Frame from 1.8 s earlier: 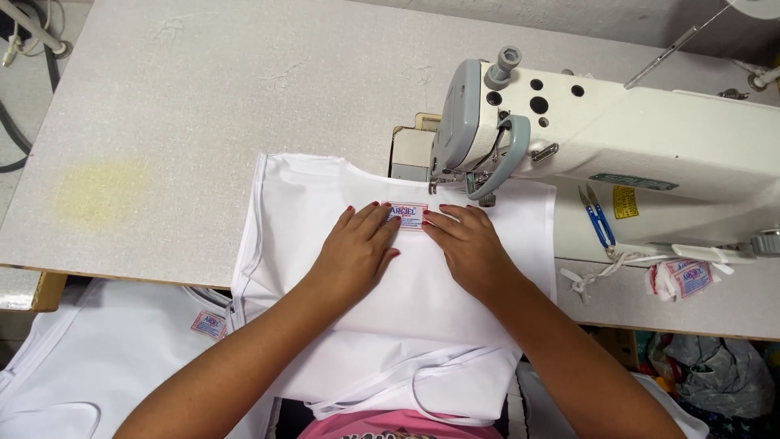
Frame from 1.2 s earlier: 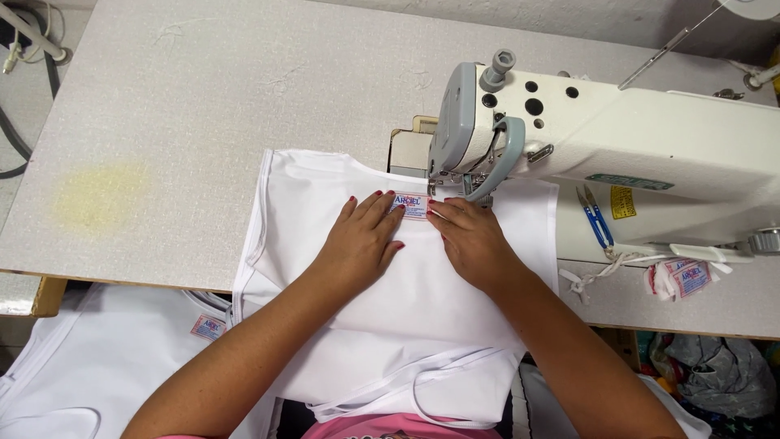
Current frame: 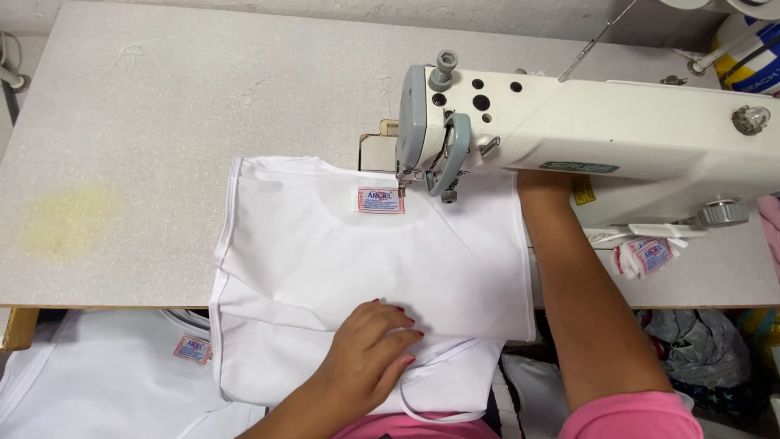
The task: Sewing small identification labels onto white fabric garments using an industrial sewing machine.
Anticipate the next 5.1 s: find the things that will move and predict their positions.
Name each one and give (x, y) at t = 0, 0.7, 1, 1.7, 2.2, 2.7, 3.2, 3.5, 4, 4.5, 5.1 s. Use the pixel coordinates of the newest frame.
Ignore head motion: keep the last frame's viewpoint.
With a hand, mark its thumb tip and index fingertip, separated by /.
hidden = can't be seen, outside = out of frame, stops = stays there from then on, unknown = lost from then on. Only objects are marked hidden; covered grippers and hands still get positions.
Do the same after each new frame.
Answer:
white sleeveless garment: (372, 271) (372, 271) (372, 271) (372, 271) (372, 271) (372, 271) (379, 294) (376, 294) (374, 291) stops
small white size tag: hidden (401, 325) (380, 319) (387, 321) (395, 316) (424, 250) (417, 208) stops
left hand: (411, 350)/(417, 337) (396, 329)/(395, 332) (380, 327)/(377, 298) (380, 314)/(383, 323) (388, 313)/(390, 319) (390, 247)/(392, 233) (401, 241)/(398, 212) stops
right hand: (502, 185)/(498, 182) (431, 320)/(420, 304) (398, 331)/(395, 310) (391, 326)/(390, 322) (405, 313)/(402, 308) (437, 252)/(434, 239) (421, 203)/(428, 196) (415, 203)/(418, 194) (545, 229)/(540, 220) (642, 253)/(671, 231) (631, 251)/(671, 230)

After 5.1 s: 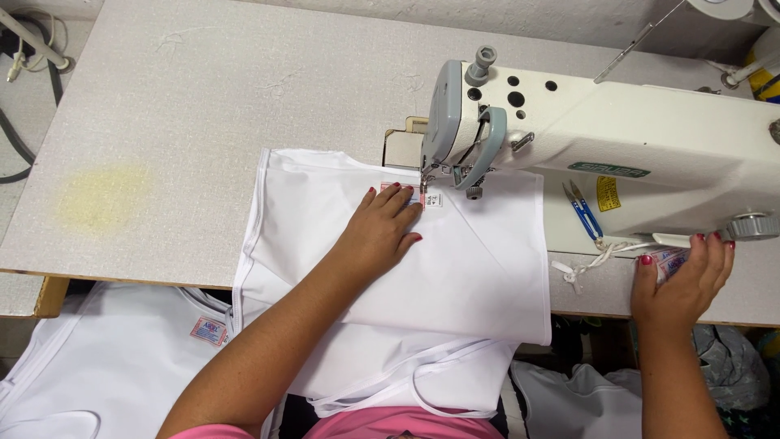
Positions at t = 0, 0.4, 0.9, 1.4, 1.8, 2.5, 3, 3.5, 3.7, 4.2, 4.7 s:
blue thread snips: (584, 213) (584, 213) (584, 213) (584, 213) (584, 213) (564, 235) (497, 324) (548, 268) (586, 252) (600, 243) (600, 243)
left hand: (418, 237)/(418, 208) (419, 230)/(420, 200) (437, 207)/(433, 190) (412, 219)/(416, 224) (443, 278)/(445, 285) (423, 303)/(424, 266) (455, 315)/(462, 262) (463, 317)/(467, 261) (463, 317)/(465, 263) (469, 321)/(478, 280) (448, 336)/(444, 348)
right hand: (652, 257)/(696, 238) (657, 259)/(698, 240) (658, 262)/(697, 242) (660, 266)/(699, 243) (673, 283)/(676, 269) (580, 248)/(570, 244) (503, 332)/(489, 340) (558, 285)/(552, 297) (579, 268)/(592, 257) (480, 317)/(473, 321) (525, 309)/(522, 298)

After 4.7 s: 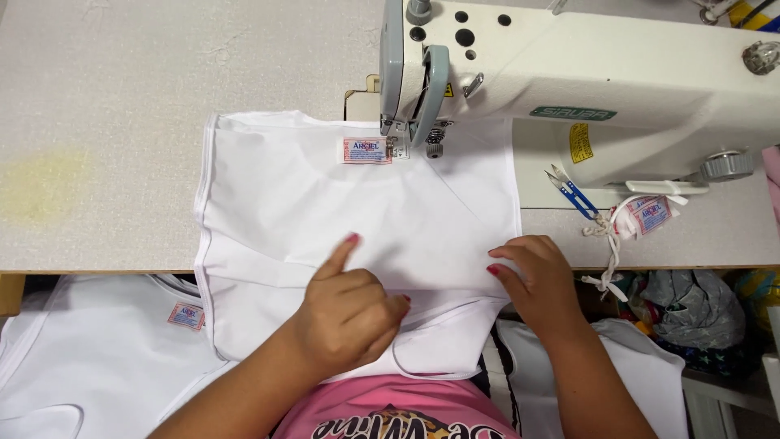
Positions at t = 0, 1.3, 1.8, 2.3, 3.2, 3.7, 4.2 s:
left hand: (402, 295)/(400, 308) (371, 143)/(378, 146) (371, 136)/(375, 134) (372, 139)/(375, 135) (374, 136)/(376, 134) (378, 137)/(379, 136) (382, 135)/(380, 132)
right hand: (494, 265)/(491, 253) (466, 203)/(454, 198) (409, 156)/(418, 158) (429, 167)/(434, 165) (429, 190)/(432, 184) (407, 168)/(412, 157) (406, 166)/(411, 152)

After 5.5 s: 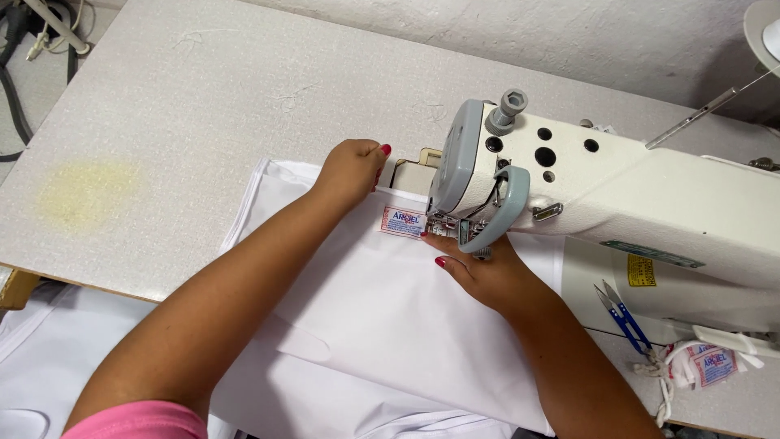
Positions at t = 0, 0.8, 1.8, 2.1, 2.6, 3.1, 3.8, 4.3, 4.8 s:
white sleeveless garment: (384, 305) (384, 305) (389, 314) (389, 319) (390, 314) (388, 320) (392, 330) stops
red and blue brand label: (403, 222) (403, 222) (413, 223) (416, 234) (421, 229) (407, 238) (409, 248) (410, 252) (412, 247)
small white size tag: (436, 229) (436, 229) (443, 236) (441, 242) (441, 239) (438, 243) (444, 246) stops
left hand: (382, 153)/(382, 176) (400, 97)/(403, 101) (406, 267)/(421, 238) (407, 244)/(426, 217) (406, 224)/(422, 206) (406, 266)/(422, 242) (409, 271)/(423, 255) (409, 273)/(422, 257) (410, 266)/(425, 250)
right hand: (445, 255)/(424, 236) (445, 259)/(425, 237) (446, 259)/(428, 234) (445, 268)/(427, 248) (447, 266)/(429, 248) (444, 269)/(426, 249) (696, 360)/(758, 347) stops

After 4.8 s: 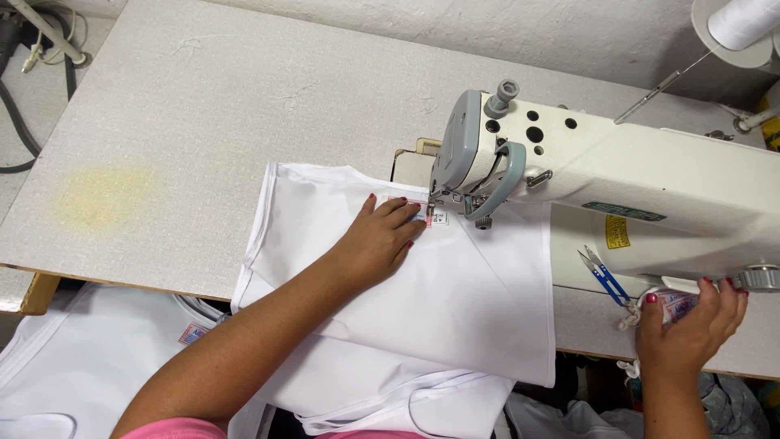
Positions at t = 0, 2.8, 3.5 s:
white sleeveless garment: (396, 300) (434, 329) (424, 312)
red and blue brand label: (417, 213) (435, 258) (432, 252)
small white size tag: (440, 217) (469, 266) (464, 254)
left hand: (409, 242)/(422, 227) (448, 306)/(459, 266) (421, 241)/(430, 242)

